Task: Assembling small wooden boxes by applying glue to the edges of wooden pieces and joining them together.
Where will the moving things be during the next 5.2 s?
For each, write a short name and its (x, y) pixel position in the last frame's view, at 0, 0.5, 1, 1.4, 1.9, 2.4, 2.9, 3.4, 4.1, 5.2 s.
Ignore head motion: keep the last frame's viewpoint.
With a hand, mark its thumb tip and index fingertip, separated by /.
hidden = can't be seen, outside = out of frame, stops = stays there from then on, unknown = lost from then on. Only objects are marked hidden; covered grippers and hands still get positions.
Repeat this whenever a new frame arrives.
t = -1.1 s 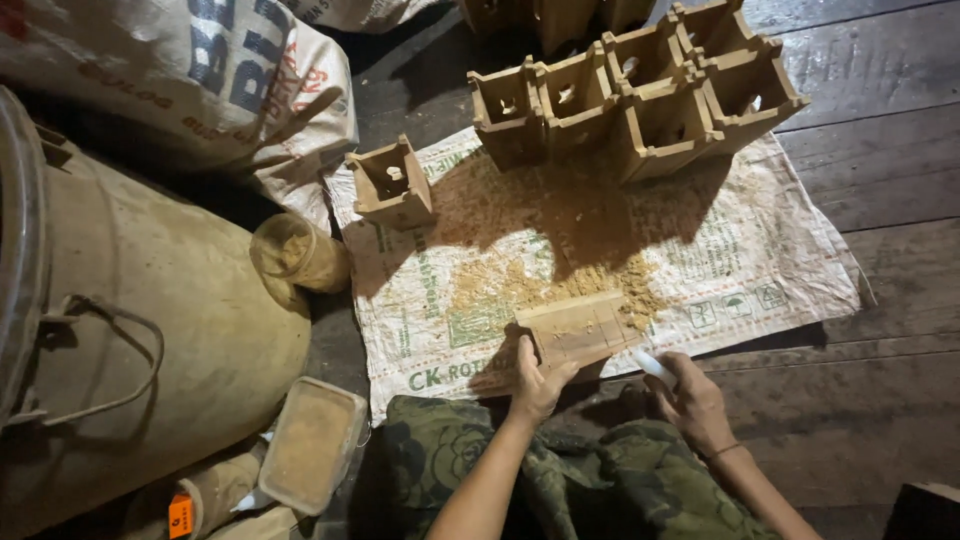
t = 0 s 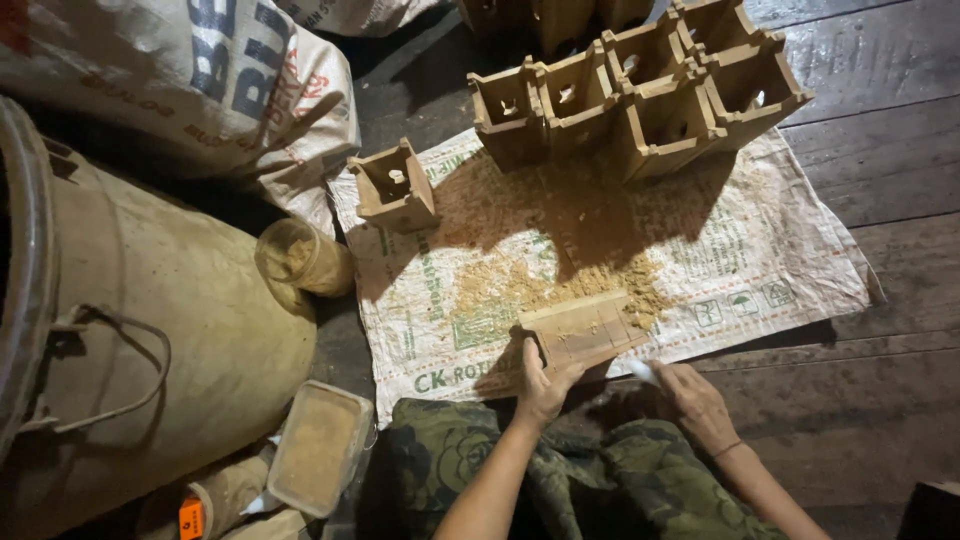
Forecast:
small white glue bottle: (645, 372) (620, 372) (621, 342) (568, 347) (558, 347) (554, 347) (551, 347) (554, 346) (565, 342) (588, 334)
left hand: (578, 364)/(527, 340) (573, 357)/(527, 341) (591, 384)/(538, 346) (593, 381)/(566, 347) (592, 375)/(567, 354) (593, 371)/(578, 342) (594, 369)/(583, 342) (593, 372)/(576, 349) (591, 373)/(558, 335) (595, 377)/(553, 339)
right hand: (667, 388)/(651, 359) (634, 387)/(622, 357) (619, 360)/(621, 334) (573, 361)/(573, 334) (579, 354)/(565, 333) (587, 346)/(560, 339) (581, 349)/(555, 342) (582, 350)/(560, 345) (578, 360)/(573, 338) (596, 343)/(593, 327)

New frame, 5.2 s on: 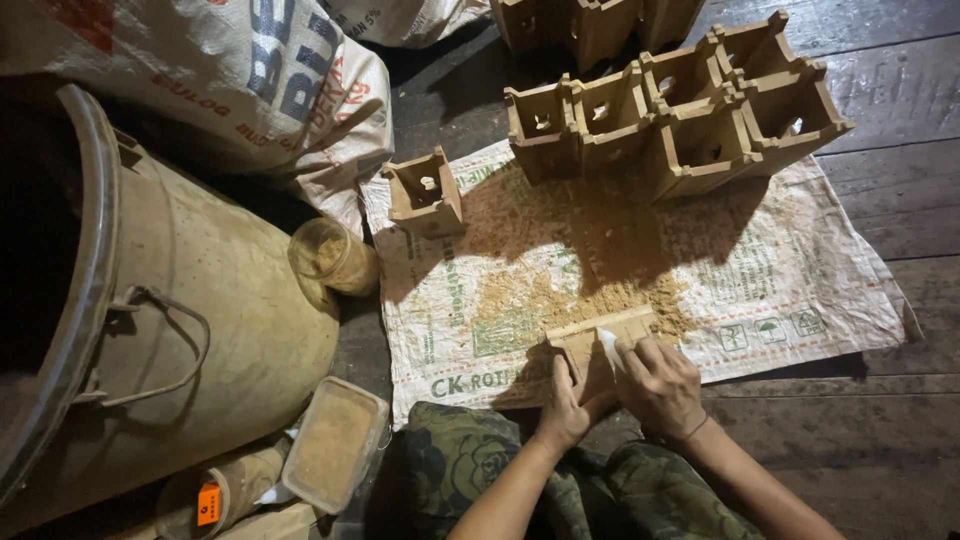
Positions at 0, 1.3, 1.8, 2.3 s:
small white glue bottle: (610, 348) (644, 338) (656, 334) (677, 332)
right hand: (618, 358)/(616, 342) (641, 341)/(653, 342) (652, 336)/(662, 343) (675, 333)/(683, 337)

